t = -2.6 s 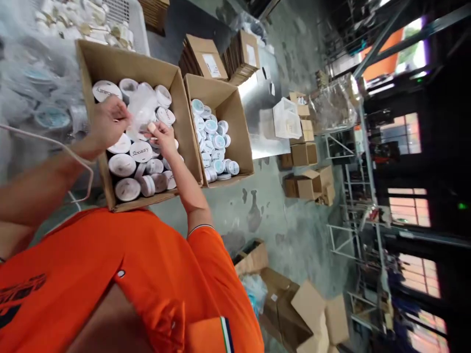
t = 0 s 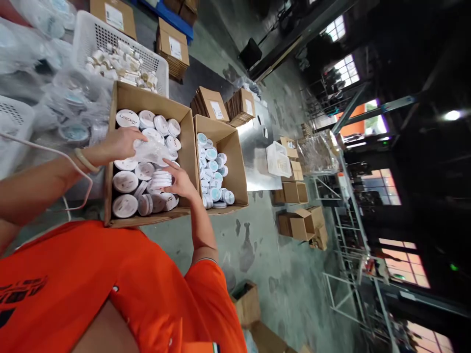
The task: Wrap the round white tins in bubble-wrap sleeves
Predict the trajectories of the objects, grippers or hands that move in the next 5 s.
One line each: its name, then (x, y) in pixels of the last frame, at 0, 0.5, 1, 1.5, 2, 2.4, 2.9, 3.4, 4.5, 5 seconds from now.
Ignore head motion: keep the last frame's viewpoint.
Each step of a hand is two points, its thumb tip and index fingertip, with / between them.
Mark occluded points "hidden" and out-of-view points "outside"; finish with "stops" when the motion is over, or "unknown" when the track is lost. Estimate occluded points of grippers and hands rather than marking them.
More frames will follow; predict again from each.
clear bubble-wrap sleeve: (152, 151) (144, 150) (122, 105) (92, 120) hidden hidden hidden hidden hidden hidden
stack of round white tins: (161, 181) (155, 155) (134, 121) hidden hidden hidden hidden hidden hidden hidden
clear bubble-wrap sleeve: hidden hidden hidden hidden outside outside (155, 158) (156, 162) (154, 158) (163, 161)
left hand: (132, 150)/(144, 142) (144, 159)/(153, 143) (99, 96)/(113, 69) (89, 97)/(104, 97) outside outside (135, 130)/(133, 128) (162, 151)/(162, 144) (141, 158)/(147, 154) (150, 156)/(154, 149)
right hand: (158, 187)/(158, 172) (149, 160)/(159, 150) (166, 147)/(168, 142) (156, 167)/(159, 161) (138, 168)/(139, 163) (121, 159)/(130, 150) (179, 154)/(177, 159) (171, 159)/(172, 168) unknown

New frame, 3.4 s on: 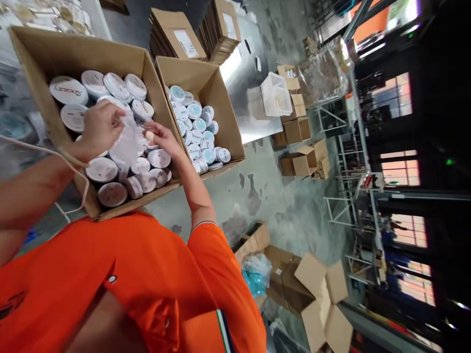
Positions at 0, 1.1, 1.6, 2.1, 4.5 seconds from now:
left hand: (125, 124)/(123, 115) (106, 141)/(114, 133) (114, 134)/(116, 125) unknown

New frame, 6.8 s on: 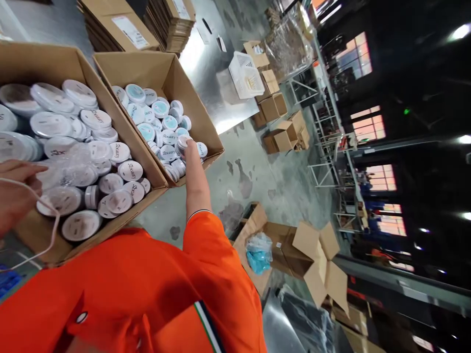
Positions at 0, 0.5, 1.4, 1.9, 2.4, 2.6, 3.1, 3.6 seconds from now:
clear bubble-wrap sleeve: hidden (77, 170) (18, 175) outside hidden hidden hidden hidden
stack of round white tins: hidden (169, 140) (34, 167) outside hidden hidden hidden hidden

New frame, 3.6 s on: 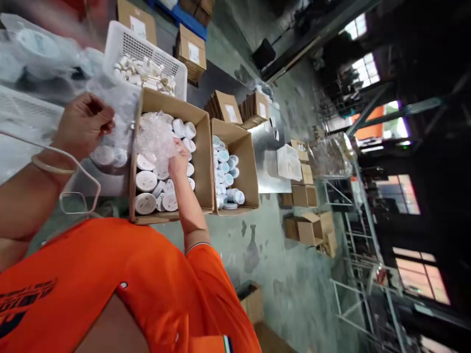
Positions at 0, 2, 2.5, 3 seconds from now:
clear bubble-wrap sleeve: (155, 140) (164, 163) (173, 161) (161, 163)
stack of round white tins: hidden hidden (223, 157) (166, 161)
left hand: (123, 110)/(104, 113) (156, 171)/(162, 163) (164, 162)/(164, 150) (162, 168)/(167, 152)

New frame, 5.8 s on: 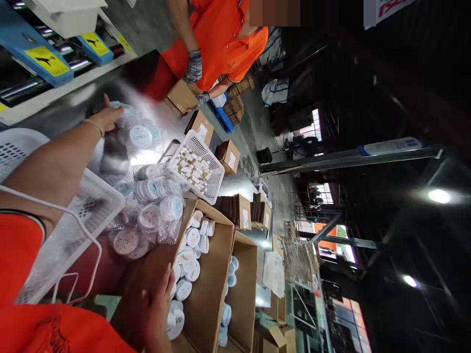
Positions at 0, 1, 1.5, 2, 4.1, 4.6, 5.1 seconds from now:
clear bubble-wrap sleeve: hidden outside (167, 351) (192, 314) (196, 295) (182, 292) (190, 284)
stack of round white tins: hidden hidden hidden hidden (239, 276) (191, 292) hidden
right hand: (151, 293)/(169, 265) (136, 290)/(151, 258) (197, 292)/(180, 280) (199, 314)/(199, 317) (232, 285)/(237, 271) (186, 298)/(196, 280) (186, 295)/(194, 275)

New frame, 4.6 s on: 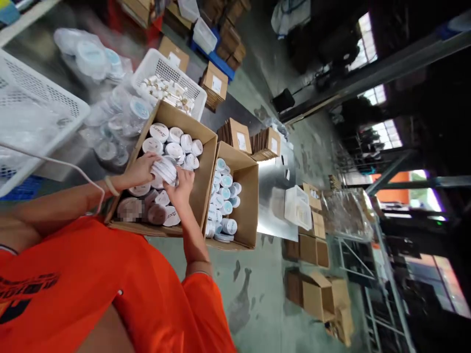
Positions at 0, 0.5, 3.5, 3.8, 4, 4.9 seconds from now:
clear bubble-wrap sleeve: (157, 172) (166, 169) (115, 43) (116, 48) stops
stack of round white tins: (165, 171) hidden (118, 40) (117, 45) stops
clear bubble-wrap sleeve: hidden hidden hidden (4, 128) (11, 126) outside
right hand: (165, 181)/(173, 168) (164, 179)/(170, 164) (122, 188)/(127, 191) unknown

